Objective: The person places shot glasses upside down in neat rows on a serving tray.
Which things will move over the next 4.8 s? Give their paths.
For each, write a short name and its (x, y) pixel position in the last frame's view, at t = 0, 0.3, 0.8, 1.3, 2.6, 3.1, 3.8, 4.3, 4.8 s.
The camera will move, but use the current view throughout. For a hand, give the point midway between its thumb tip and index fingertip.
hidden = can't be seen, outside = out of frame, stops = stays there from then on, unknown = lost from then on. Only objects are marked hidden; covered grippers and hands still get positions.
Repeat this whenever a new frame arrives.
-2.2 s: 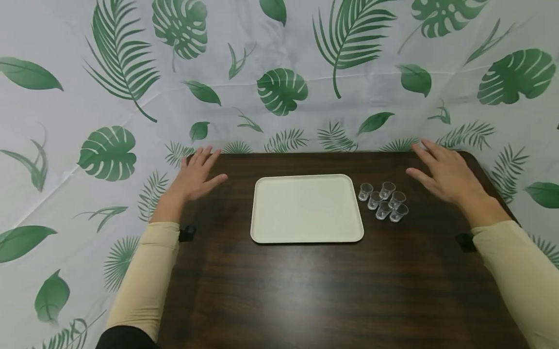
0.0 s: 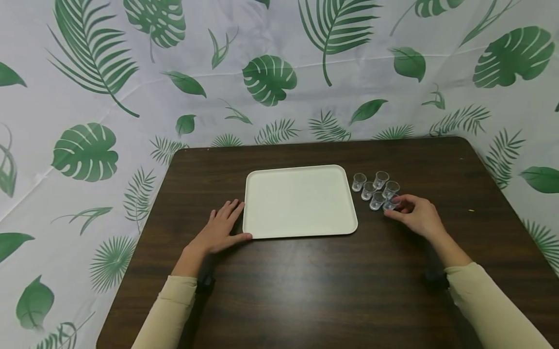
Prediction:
clear shot glass: (391, 204) (391, 204) (401, 198) (356, 188) (255, 196) stops
right hand: (391, 207) (391, 206) (399, 200) (359, 190) (256, 192) (253, 194) (263, 194) (310, 181) (402, 169)

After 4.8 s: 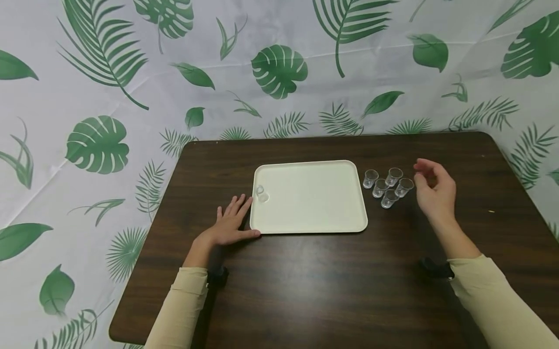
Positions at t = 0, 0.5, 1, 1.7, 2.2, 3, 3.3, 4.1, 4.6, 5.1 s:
clear shot glass: (404, 187) (403, 188) (403, 188) (404, 189) (417, 177) (362, 161) (331, 174) (279, 192) (272, 192) (272, 192)
right hand: (418, 167) (407, 187) (403, 190) (404, 192) (415, 182) (365, 163) (330, 173) (279, 189) stops

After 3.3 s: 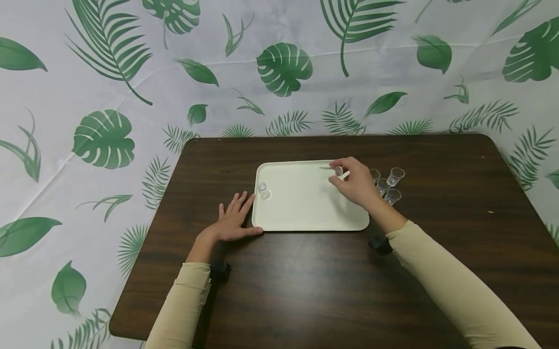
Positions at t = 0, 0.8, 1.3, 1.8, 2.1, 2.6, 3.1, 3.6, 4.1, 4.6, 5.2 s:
clear shot glass: (335, 173) (282, 190) (275, 190) stops
right hand: (333, 171) (282, 186) (276, 187) (278, 186) (286, 187) (340, 180) (406, 182) (398, 197) (388, 201) stops

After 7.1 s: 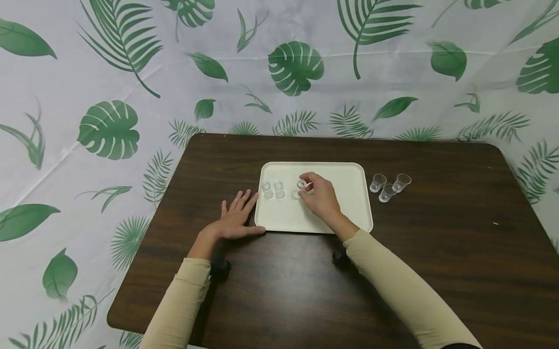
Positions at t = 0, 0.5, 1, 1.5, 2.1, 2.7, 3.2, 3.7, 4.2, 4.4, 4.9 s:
clear shot glass: (401, 182) (401, 182) (401, 182) (401, 182) (401, 182) (401, 182) (401, 181) (401, 181) (404, 181) (406, 181) (408, 163)
right hand: (303, 185) (293, 186) (293, 185) (300, 186) (358, 171) (422, 176) (402, 184) (401, 185) (403, 184) (407, 185) (411, 168)

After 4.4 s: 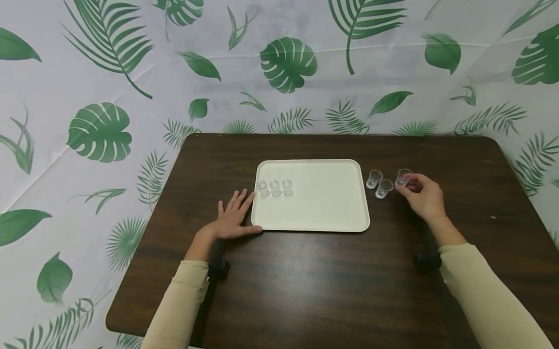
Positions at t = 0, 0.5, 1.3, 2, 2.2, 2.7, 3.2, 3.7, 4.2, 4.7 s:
clear shot glass: (403, 177) (403, 159) (335, 168) (303, 186) stops
right hand: (403, 181) (407, 163) (339, 165) (305, 183) (302, 184) (300, 183) (305, 182) (332, 164) (406, 159) (393, 188)

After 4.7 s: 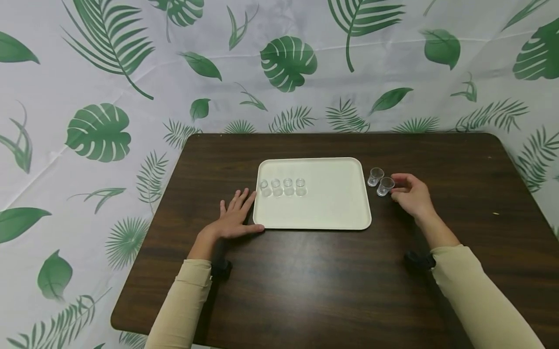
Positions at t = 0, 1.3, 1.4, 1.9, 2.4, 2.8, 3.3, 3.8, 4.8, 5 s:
clear shot glass: (385, 186) (388, 180) (389, 180) (404, 168) (384, 154) (355, 164) (327, 179) (314, 182) stops
right hand: (394, 186) (387, 186) (388, 185) (402, 175) (389, 160) (358, 164) (330, 175) (316, 178) (325, 176) (337, 171)

